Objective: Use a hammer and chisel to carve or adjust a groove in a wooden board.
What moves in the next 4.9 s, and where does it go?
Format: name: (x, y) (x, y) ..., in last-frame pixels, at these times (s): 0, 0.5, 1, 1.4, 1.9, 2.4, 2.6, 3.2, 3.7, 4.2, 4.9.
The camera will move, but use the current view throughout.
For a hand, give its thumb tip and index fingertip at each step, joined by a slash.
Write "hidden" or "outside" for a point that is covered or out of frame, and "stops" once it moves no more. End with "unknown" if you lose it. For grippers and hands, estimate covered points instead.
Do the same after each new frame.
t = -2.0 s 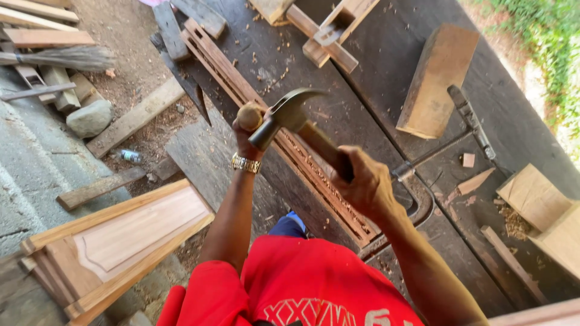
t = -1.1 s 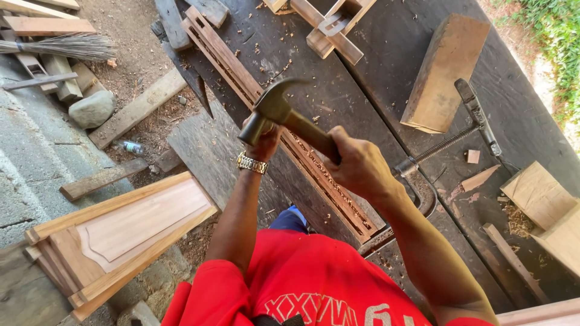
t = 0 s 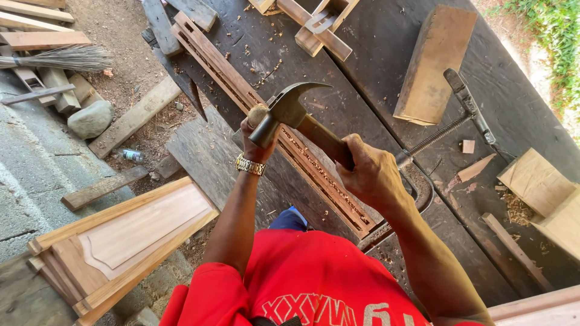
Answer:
claw hammer: (305, 124) (289, 126) (287, 137) (306, 130) (299, 134) (281, 142) (287, 140) (320, 127) (297, 139) (290, 149) (324, 145)
wooden-handled chisel: (258, 117) (257, 118) (256, 119) (255, 121) hidden hidden hidden (267, 124) hidden hidden (268, 129)
left hand: (281, 122)/(266, 108) (286, 121)/(282, 120) (283, 129)/(276, 121) (280, 125)/(266, 109) (285, 128)/(278, 124) (284, 135)/(277, 127) (289, 142)/(288, 131) (287, 130)/(272, 117) (293, 139)/(290, 128) (291, 136)/(287, 133) (262, 126)/(276, 118)
right hand: (341, 159)/(344, 147) (327, 157)/(332, 147) (328, 165)/(329, 152) (346, 162)/(345, 152) (334, 164)/(337, 149) (330, 167)/(330, 151) (330, 163)/(333, 153) (353, 165)/(355, 152) (339, 169)/(344, 157) (338, 171)/(340, 158) (353, 176)/(358, 167)

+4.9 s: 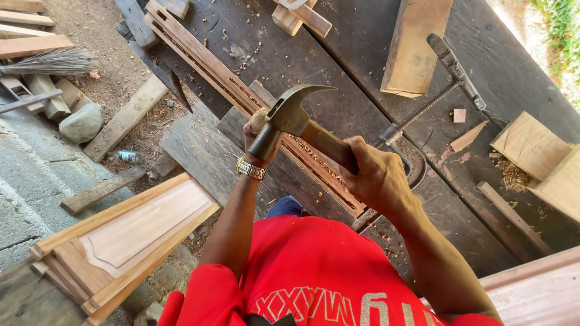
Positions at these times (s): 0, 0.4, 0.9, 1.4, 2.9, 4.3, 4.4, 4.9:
claw hammer: (309, 131) (292, 135) (293, 132) (325, 124) (333, 133) (310, 137) (319, 138) (323, 133)
left hand: (252, 119)/(266, 109) (252, 125)/(259, 119) (274, 127)/(275, 122) (296, 128)/(286, 116) (264, 122)/(278, 115) (280, 135)/(284, 124) (260, 128)/(274, 116) (290, 141)/(287, 125)
right hand: (343, 161)/(346, 150) (337, 159)/(335, 148) (338, 160)/(341, 148) (356, 160)/(362, 148) (369, 165)/(373, 153) (352, 167)/(357, 151) (357, 170)/(361, 156) (363, 168)/(365, 152)

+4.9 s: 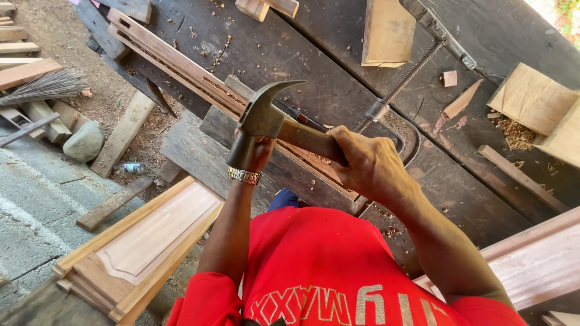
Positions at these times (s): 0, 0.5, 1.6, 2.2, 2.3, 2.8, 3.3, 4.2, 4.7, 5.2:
claw hammer: (287, 129) (269, 141) (324, 129) (290, 139) (287, 143) (285, 156) (322, 129) (296, 156) (294, 168) (325, 144)
left hand: (273, 139)/(268, 123) (264, 133)/(260, 118) (256, 132)/(271, 127) (255, 139)/(267, 128) (258, 135)/(269, 122) (276, 137)/(269, 125) (287, 136)/(276, 128) (297, 141)/(293, 139) (296, 146)/(289, 142) (256, 139)/(265, 131)
right hand: (337, 157)/(334, 140) (314, 155)/(316, 141) (357, 155)/(361, 148) (344, 164)/(340, 140) (343, 160)/(339, 144) (332, 164)/(331, 149) (362, 157)/(365, 146) (345, 166)/(346, 154) (338, 170)/(335, 162) (367, 171)/(366, 158)

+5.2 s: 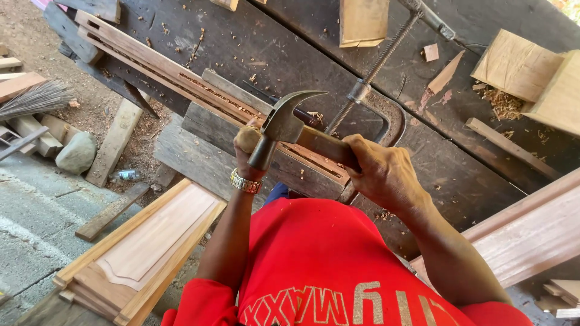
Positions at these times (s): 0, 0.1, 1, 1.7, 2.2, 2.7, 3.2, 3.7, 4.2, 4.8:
claw hammer: (305, 137) (308, 135) (292, 166) (305, 139) (291, 154) (278, 162) (283, 161) (389, 152) (388, 167) (404, 162)
wooden-handled chisel: (247, 139) (253, 138) hidden (254, 144) hidden hidden hidden (298, 116) (267, 129) (266, 133)
left hand: (239, 137)/(248, 128) (247, 132)/(262, 122) (285, 152)/(282, 144) (284, 146)/(277, 132) (290, 145)/(292, 143) (291, 164)/(288, 158) (285, 160)/(280, 151) (314, 119)/(306, 104) (297, 122)/(290, 121) (297, 129)/(289, 130)
right hand: (351, 160)/(348, 147) (351, 160)/(349, 146) (335, 170)/(332, 157) (350, 162)/(347, 148) (342, 166)/(337, 153) (327, 174)/(325, 163) (325, 174)/(322, 159) (376, 185)/(390, 179) (372, 199)/(386, 189) (391, 191)/(414, 165)

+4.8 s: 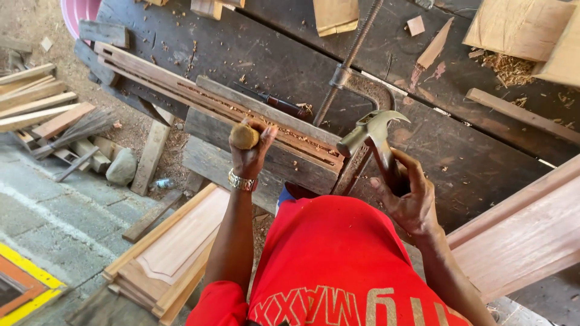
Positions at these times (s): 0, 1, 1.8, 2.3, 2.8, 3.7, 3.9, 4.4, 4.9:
claw hammer: (382, 150) (335, 154) (282, 163) (287, 154) (307, 142) (310, 143) (311, 144) (301, 149) (295, 152)
wooden-handled chisel: (243, 137) (255, 142) hidden hidden (242, 141) (251, 144) (251, 144) hidden hidden
left hand: (273, 129)/(267, 131) (285, 134)/(279, 138) (283, 137)/(278, 134) (262, 141)/(264, 132) (234, 132)/(254, 124) (281, 149)/(263, 130) (280, 148)/(272, 131) (282, 157)/(279, 150) (280, 163)/(277, 159)
right hand: (373, 181)/(393, 152) (340, 182)/(354, 145) (319, 179)/(300, 141) (325, 175)/(303, 139) (335, 173)/(327, 125) (336, 174)/(329, 129) (338, 175)/(332, 127) (335, 178)/(323, 133) (334, 175)/(313, 134)

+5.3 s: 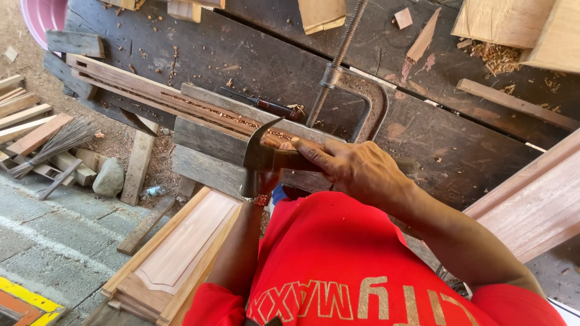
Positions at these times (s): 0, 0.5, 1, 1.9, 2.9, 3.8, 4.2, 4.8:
claw hammer: (281, 158) (275, 164) (283, 168) (291, 150) (289, 145) (270, 160) (278, 154) (309, 139)
wooden-handled chisel: hidden hidden hidden hidden (239, 150) (235, 151) (234, 151) (252, 151)
left hand: (283, 157)/(279, 155) (285, 156)/(281, 156) (283, 152)/(277, 150) (273, 148)/(256, 140) (273, 147)/(257, 132) (271, 145)/(265, 144) (260, 142)/(259, 145) (283, 150)/(263, 137)
right hand: (329, 171)/(296, 139) (326, 170)/(293, 143) (320, 180)/(300, 147) (330, 172)/(308, 130) (326, 168)/(307, 124) (317, 167)/(282, 140) (322, 169)/(295, 134) (341, 167)/(328, 121)

